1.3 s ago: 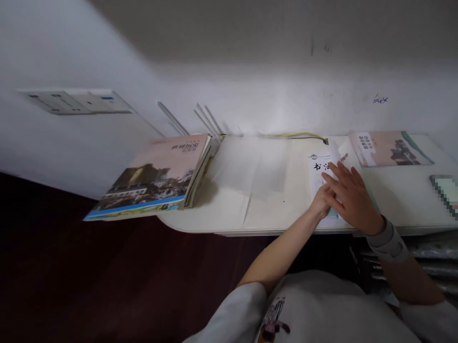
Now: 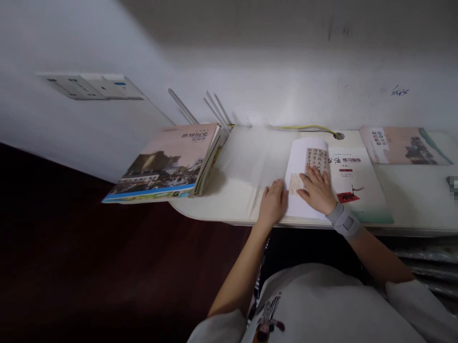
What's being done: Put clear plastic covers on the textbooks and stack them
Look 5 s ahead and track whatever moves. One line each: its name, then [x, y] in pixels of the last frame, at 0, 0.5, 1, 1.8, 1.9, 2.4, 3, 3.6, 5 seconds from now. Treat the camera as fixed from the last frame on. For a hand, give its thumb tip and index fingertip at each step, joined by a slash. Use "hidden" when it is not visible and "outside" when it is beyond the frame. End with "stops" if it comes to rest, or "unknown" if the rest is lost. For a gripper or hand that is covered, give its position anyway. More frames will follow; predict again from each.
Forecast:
left hand: [285, 192]/[283, 180] [288, 196]/[285, 182] [289, 195]/[286, 181] [290, 169]/[291, 162] [290, 169]/[290, 160] [294, 167]/[292, 157] [292, 165]/[290, 153] [295, 172]/[297, 157] [303, 218]/[299, 203]
right hand: [299, 191]/[299, 177] [308, 154]/[313, 140] [309, 159]/[312, 146] [307, 161]/[308, 150] [305, 164]/[304, 154] [297, 177]/[292, 164] [297, 178]/[291, 165] [298, 179]/[290, 163] [307, 202]/[301, 188]

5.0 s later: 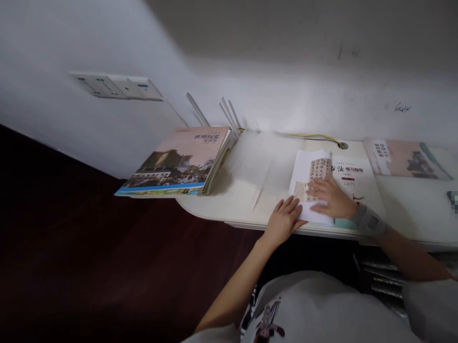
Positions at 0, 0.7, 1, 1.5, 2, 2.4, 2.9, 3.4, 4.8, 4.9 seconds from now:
white and green calligraphy textbook: [335, 188] [335, 189] [336, 189] [335, 189] [337, 190] [335, 188] [330, 188] [328, 189] [326, 189] [325, 190]
left hand: [306, 222]/[302, 208] [285, 215]/[282, 207] [286, 203]/[280, 202] [284, 197]/[281, 199] [285, 205]/[282, 207] [300, 211]/[296, 206] [313, 214]/[320, 201] [311, 214]/[318, 201] stops
right hand: [311, 206]/[305, 192] [309, 216]/[305, 212] [304, 215]/[296, 208] [303, 213]/[297, 206] [300, 210]/[294, 202] [313, 188]/[307, 178] [320, 157]/[321, 153] [319, 162]/[319, 154] [313, 167]/[316, 155] [313, 166]/[318, 155]

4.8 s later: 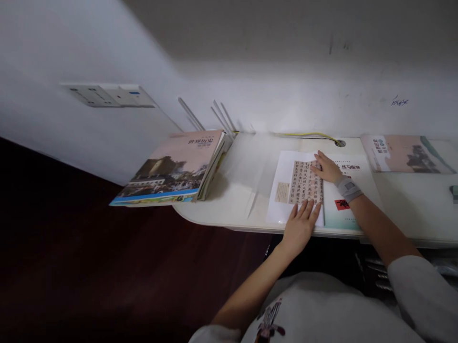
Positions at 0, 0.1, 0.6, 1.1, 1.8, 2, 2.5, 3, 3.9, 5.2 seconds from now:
white and green calligraphy textbook: [323, 190] [322, 190] [321, 191] [320, 191] [329, 189] [342, 191] [350, 187] stops
clear plastic book cover: [282, 188] [282, 188] [282, 188] [282, 188] [289, 189] [309, 186] [358, 187] [367, 186] [362, 188] [360, 190]
left hand: [309, 219]/[318, 205] [307, 218]/[316, 203] [307, 221]/[315, 207] [304, 222]/[312, 209] [254, 196]/[253, 199] [275, 174]/[273, 181] [332, 169]/[327, 162] [359, 182]/[349, 167] unknown
right hand: [310, 168]/[313, 155] [310, 166]/[314, 154] [308, 171]/[309, 158] [305, 173]/[308, 159] [302, 242]/[303, 211] [307, 234]/[320, 198] [384, 208]/[387, 196] [405, 196]/[397, 188] [371, 175]/[370, 175] [376, 180]/[373, 189]

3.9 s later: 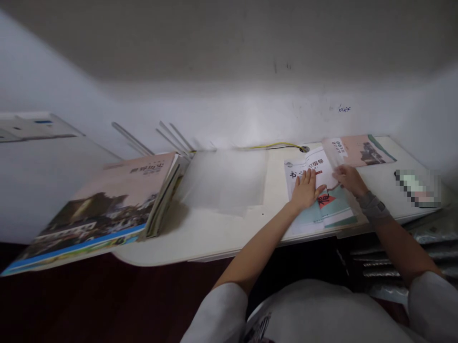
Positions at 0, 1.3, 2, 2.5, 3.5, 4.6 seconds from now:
white and green calligraphy textbook: [318, 191] [320, 191] [323, 189] [320, 191] [312, 204] [310, 204]
clear plastic book cover: [326, 188] [324, 190] [325, 189] [322, 191] [312, 204] [310, 203]
right hand: [333, 174]/[332, 174] [338, 178]/[337, 186] [347, 191]/[355, 199] unknown

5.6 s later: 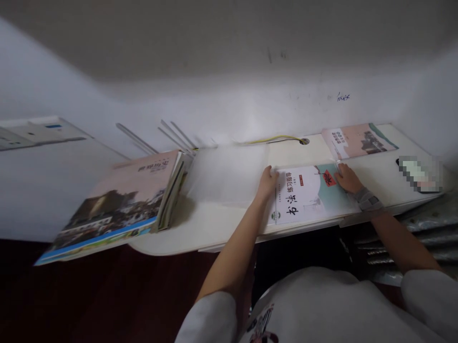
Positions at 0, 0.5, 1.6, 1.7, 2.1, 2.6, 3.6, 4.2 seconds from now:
white and green calligraphy textbook: [312, 195] [310, 195] [309, 192] [309, 192] [307, 187] [308, 187] [310, 192] [310, 192]
clear plastic book cover: [312, 195] [310, 195] [309, 192] [309, 192] [307, 187] [308, 187] [310, 192] [310, 192]
left hand: [277, 173]/[272, 165] [308, 175]/[305, 165] [275, 168]/[272, 158] [277, 167]/[276, 160] [273, 165]/[273, 161] [271, 163]/[269, 168] [290, 172]/[291, 169] [279, 162]/[277, 161]
right hand: [336, 173]/[336, 166] [310, 173]/[308, 165] [324, 171]/[323, 163] [325, 168]/[323, 161] [338, 155]/[336, 150] [342, 154]/[346, 157] [315, 177]/[314, 166] [322, 177]/[321, 164]

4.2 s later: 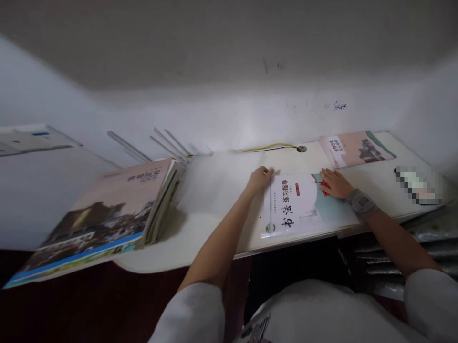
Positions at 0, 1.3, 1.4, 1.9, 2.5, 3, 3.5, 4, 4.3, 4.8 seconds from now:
white and green calligraphy textbook: [308, 204] [354, 146] stops
clear plastic book cover: [308, 204] [354, 146] stops
clear plastic book cover: [218, 184] [218, 184] [218, 184] [218, 184] [218, 184] [221, 186] [218, 189] [249, 149] [278, 198] [282, 197]
left hand: [276, 172]/[274, 170] [328, 152]/[328, 150] [328, 152]/[328, 150] [331, 155]/[329, 156] [286, 184]/[285, 178] [241, 198]/[243, 203] [243, 184]/[245, 193] [206, 197]/[222, 188] [226, 222]/[221, 212] [246, 220]/[237, 207]
right hand: [320, 186]/[319, 173] [362, 187]/[363, 179] [362, 187]/[362, 178] [357, 187]/[356, 181] [353, 191]/[351, 187] [313, 203]/[310, 198] [281, 220]/[282, 199] [319, 196]/[316, 180] [324, 221]/[312, 213] [321, 233]/[314, 216]

